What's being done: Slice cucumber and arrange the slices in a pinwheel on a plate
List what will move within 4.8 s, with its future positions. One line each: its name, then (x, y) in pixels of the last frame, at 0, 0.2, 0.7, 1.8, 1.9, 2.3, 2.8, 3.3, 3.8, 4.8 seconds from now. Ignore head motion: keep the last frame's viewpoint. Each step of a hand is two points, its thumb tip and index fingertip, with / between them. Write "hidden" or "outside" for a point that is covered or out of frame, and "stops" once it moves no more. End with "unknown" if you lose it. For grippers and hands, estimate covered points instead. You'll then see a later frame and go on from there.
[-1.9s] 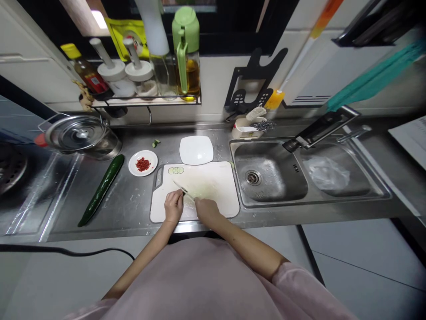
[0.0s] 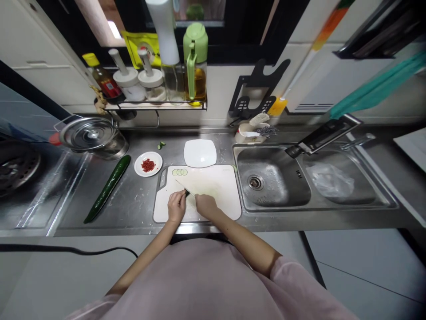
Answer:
kitchen knife with black handle: (187, 190) (187, 190) (200, 187) (193, 195) (194, 196) (210, 190) (211, 190) stops
thin cucumber slice: hidden hidden (191, 189) (191, 189) (191, 189) (192, 189) (192, 187) (188, 178) (186, 170) (186, 174)
left hand: (184, 195)/(187, 191) (184, 195)/(187, 191) (185, 196)/(187, 192) (183, 195)/(185, 191) (180, 192)/(182, 187) (192, 189)/(191, 184) (191, 188)/(193, 185) (189, 180)/(191, 179) (186, 170)/(187, 167) (188, 174)/(186, 172)
right hand: (200, 201)/(198, 201) (200, 200)/(199, 200) (213, 196)/(210, 194) (205, 207)/(201, 206) (206, 207)/(204, 206) (220, 205)/(218, 204) (219, 203)/(217, 204) stops

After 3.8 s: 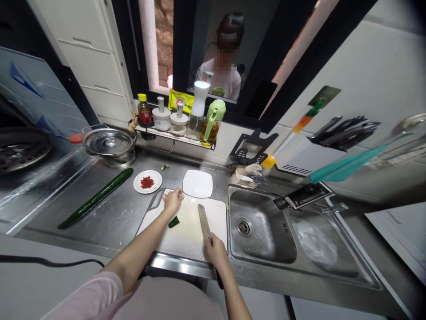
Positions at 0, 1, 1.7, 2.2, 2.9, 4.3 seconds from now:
kitchen knife with black handle: (204, 221) (203, 220) (202, 220) (201, 219) (188, 219) (181, 224)
left hand: (181, 195)/(183, 193) (181, 200)/(180, 197) (174, 197)/(174, 196) (170, 219)/(171, 217) (172, 222)/(176, 217) (173, 221)/(176, 219)
right hand: (209, 238)/(206, 240) (208, 236)/(205, 238) (207, 235)/(205, 236) (206, 235)/(204, 235) (195, 234)/(195, 233) (190, 240)/(188, 238)

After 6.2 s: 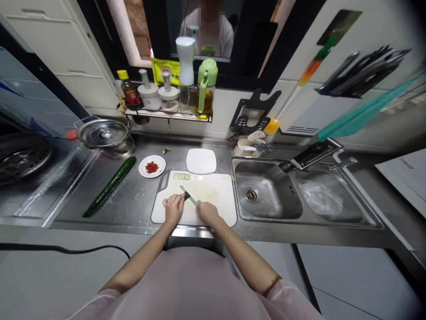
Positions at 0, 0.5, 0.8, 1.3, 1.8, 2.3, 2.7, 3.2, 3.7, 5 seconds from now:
kitchen knife with black handle: (190, 196) (198, 193) (199, 195) (209, 202) (212, 199) (213, 200) (212, 199) (208, 195) (198, 197) (191, 202)
thin cucumber slice: hidden (195, 187) (195, 188) (199, 194) (192, 178) stops
left hand: (183, 198)/(186, 195) (173, 194)/(174, 188) (183, 186)/(184, 181) (200, 192)/(200, 192) (191, 177)/(192, 177) (191, 175)/(190, 175) (189, 172)/(188, 174) (182, 193)/(182, 193) (184, 201)/(185, 196) (183, 200)/(185, 197)
right hand: (199, 206)/(198, 207) (208, 206)/(209, 198) (209, 209)/(211, 197) (218, 214)/(218, 201) (222, 212)/(223, 202) (222, 211)/(223, 201) (220, 210)/(222, 201) (219, 210)/(218, 204) (206, 210)/(206, 210) (200, 215)/(200, 214)

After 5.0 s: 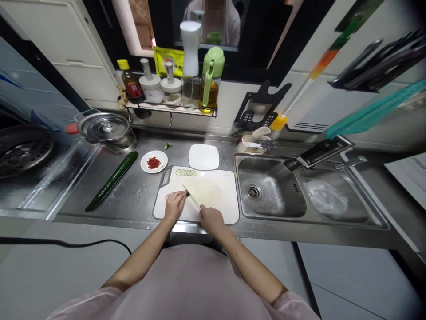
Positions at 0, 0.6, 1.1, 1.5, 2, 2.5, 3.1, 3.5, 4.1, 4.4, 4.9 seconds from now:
kitchen knife with black handle: (193, 198) (192, 198) (190, 195) (189, 194) (190, 193) (188, 192) (187, 190) (189, 190) (193, 190) (202, 192) (208, 199)
left hand: (185, 196)/(187, 193) (185, 196)/(187, 194) (184, 196)/(186, 194) (184, 196)/(186, 195) (184, 196)/(186, 194) (184, 195)/(186, 194) (184, 195)/(187, 194) (184, 196)/(187, 193) (183, 195)/(185, 190) (184, 184)/(184, 178) (200, 190)/(201, 189)
right hand: (202, 211)/(202, 211) (202, 212)/(200, 211) (200, 210)/(198, 209) (200, 210)/(197, 209) (199, 209)/(197, 208) (198, 208)/(196, 206) (197, 204)/(195, 203) unknown

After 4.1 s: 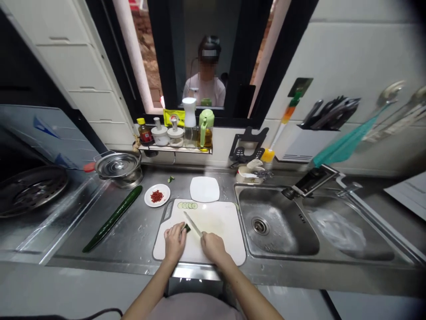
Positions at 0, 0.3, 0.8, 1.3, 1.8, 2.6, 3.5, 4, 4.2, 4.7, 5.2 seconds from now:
kitchen knife with black handle: (193, 224) (202, 226) (209, 233) (212, 234) (214, 232) (209, 233) (203, 233) (202, 222) (203, 220) (193, 227) (191, 231)
short cucumber piece: (186, 228) (187, 229) (187, 229) (187, 229) (187, 229) (188, 230) (181, 239) (187, 230) stops
thin cucumber slice: hidden (201, 223) (202, 227) (195, 207) stops
left hand: (184, 229)/(185, 224) (184, 217)/(184, 211) (200, 224)/(201, 223) (193, 206)/(195, 206) (194, 204)/(196, 205) (189, 230)/(191, 223) (182, 241)/(183, 233) (186, 232)/(189, 226) stops
right hand: (204, 237)/(203, 238) (220, 236)/(215, 228) (225, 239)/(219, 227) (233, 246)/(227, 233) (233, 245)/(227, 231) (230, 245)/(223, 233) (219, 244)/(215, 240) (211, 234)/(211, 238) (210, 232)/(211, 236) (204, 240)/(204, 240) (201, 245)/(201, 246)

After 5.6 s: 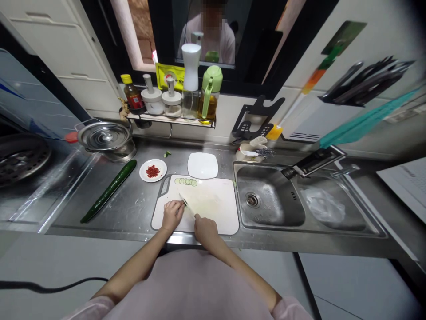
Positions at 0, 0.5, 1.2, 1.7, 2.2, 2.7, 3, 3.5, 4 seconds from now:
kitchen knife with black handle: (188, 205) (187, 204) (188, 204) (188, 203) (186, 201) (185, 200) (187, 200) (202, 197) (210, 203)
left hand: (183, 205)/(184, 205) (182, 205)/(184, 205) (182, 205)/(184, 203) (182, 204)/(183, 203) (181, 204)/(183, 202) (181, 204)/(183, 202) (182, 204)/(183, 202) (177, 196)/(178, 192) (200, 193)/(200, 190)
right hand: (198, 221)/(197, 220) (198, 221)/(196, 220) (198, 219)/(195, 218) (199, 219)/(195, 218) (198, 217)/(194, 216) (196, 213)/(193, 212) (197, 211)/(196, 212) (216, 208)/(216, 196) (222, 210)/(220, 199)

